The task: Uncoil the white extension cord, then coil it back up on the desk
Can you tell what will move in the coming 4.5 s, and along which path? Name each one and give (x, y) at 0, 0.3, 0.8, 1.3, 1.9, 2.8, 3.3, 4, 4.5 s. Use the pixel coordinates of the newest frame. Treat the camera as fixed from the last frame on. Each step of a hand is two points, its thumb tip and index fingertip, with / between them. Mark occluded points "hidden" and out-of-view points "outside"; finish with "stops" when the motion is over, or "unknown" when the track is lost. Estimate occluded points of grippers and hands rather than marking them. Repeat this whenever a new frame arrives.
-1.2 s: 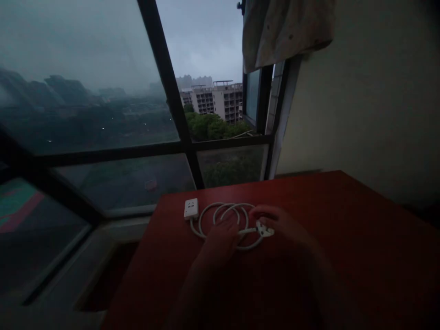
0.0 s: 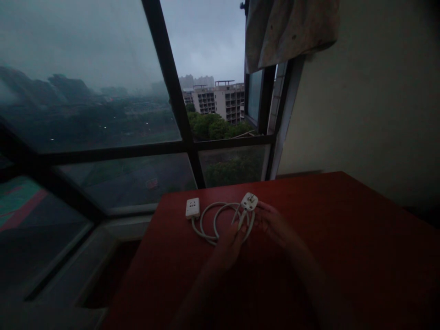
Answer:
white extension cord: (221, 218) (220, 217) (215, 217) (222, 214) (235, 220) (226, 219) (212, 214) (202, 217) (209, 217)
left hand: (247, 227)/(253, 231) (245, 224)/(250, 235) (190, 204)/(194, 214) (188, 201)/(192, 209) (234, 217)/(237, 217) (193, 207)/(198, 216) (178, 216)/(188, 224) (155, 227)/(170, 233) (171, 226)/(184, 230)
right hand: (254, 210)/(250, 207) (247, 216)/(242, 210) (253, 207)/(252, 204) (267, 200)/(261, 199) (242, 224)/(236, 224) (265, 206)/(260, 201) (229, 236)/(227, 235) (242, 230)/(240, 230) (253, 234)/(251, 231)

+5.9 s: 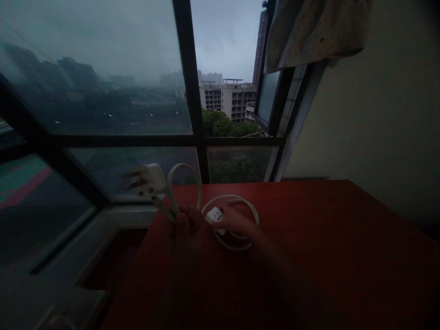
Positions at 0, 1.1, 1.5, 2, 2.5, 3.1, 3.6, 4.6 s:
white extension cord: (203, 207) (205, 206) (206, 206) (209, 207) (239, 211) (221, 217) (221, 216) (193, 221)
left hand: (185, 215)/(194, 222) (196, 212)/(200, 221) (198, 215)/(202, 221) (188, 201)/(192, 206) (229, 211)/(229, 214) (208, 200)/(209, 202) (200, 200)/(200, 205) (144, 230)/(147, 236)
right hand: (213, 226)/(215, 214) (215, 222)/(214, 217) (224, 230)/(221, 214) (250, 216)/(250, 208) (260, 212)/(255, 202) (215, 262)/(211, 262) unknown

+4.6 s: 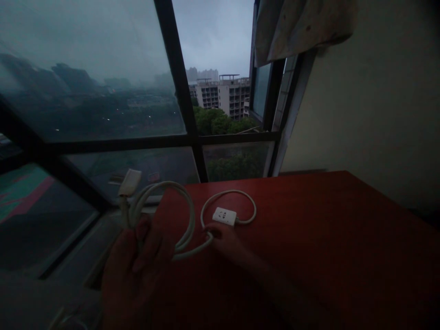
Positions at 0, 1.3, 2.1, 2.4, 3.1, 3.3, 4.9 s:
white extension cord: (189, 220) (201, 229) (212, 236) (219, 234) (218, 237) (215, 240) (245, 254)
left hand: (136, 232)/(140, 237) (154, 224)/(151, 232) (133, 221)/(136, 232) (157, 216)/(163, 227) (161, 223)/(168, 225) (163, 225)/(170, 227) (209, 230)/(206, 223)
right hand: (209, 238)/(201, 232) (247, 259)/(229, 251) (268, 209)/(266, 217) (259, 206)/(255, 204) (284, 260)/(290, 266) (291, 267)/(293, 272) unknown

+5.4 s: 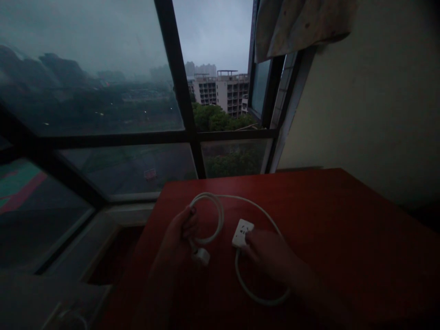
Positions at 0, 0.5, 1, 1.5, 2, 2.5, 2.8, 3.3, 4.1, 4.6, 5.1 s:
white extension cord: (232, 237) (227, 226) (232, 218) (239, 217) (236, 216) (229, 227) (228, 229) (228, 225) (218, 226) (219, 231) (228, 228)
left hand: (194, 209)/(195, 216) (200, 207)/(199, 217) (215, 209)/(219, 214) (211, 208)/(214, 217) (213, 208)/(216, 216) (206, 208)/(206, 217) (205, 210)/(207, 217) (208, 209)/(210, 216) (203, 208)/(213, 211) (199, 207)/(215, 213) (218, 205)/(216, 204)
right hand: (245, 247)/(247, 247) (252, 258)/(243, 244) (249, 188)/(244, 187) (255, 179)/(254, 186) (262, 176)/(263, 181) (261, 210)/(251, 203) (259, 252)/(242, 234) (251, 206)/(246, 211) (233, 219)/(228, 213) (230, 217)/(229, 216) (246, 219)/(240, 204)

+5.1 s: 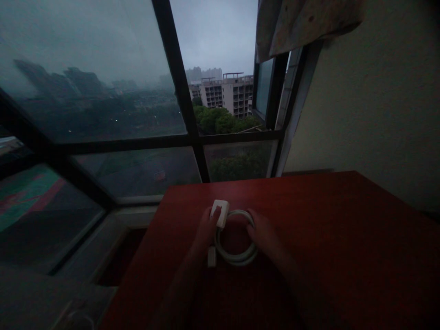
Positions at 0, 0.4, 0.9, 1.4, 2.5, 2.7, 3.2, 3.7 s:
white extension cord: (231, 235) (237, 235) (236, 235) (234, 239) (229, 237) (229, 234) (278, 205) (285, 204)
left hand: (221, 210)/(219, 209) (224, 224)/(217, 220) (226, 225)/(226, 212) (223, 233)/(219, 216) (235, 262)/(236, 247) (242, 265)/(245, 260) (280, 228)/(281, 228) unknown
right hand: (250, 226)/(245, 209) (251, 214)/(251, 209) (252, 227)/(248, 222) (246, 231)/(244, 221) (250, 230)/(244, 221) (252, 227)/(246, 220) (296, 211)/(293, 206) (279, 201)/(277, 194)

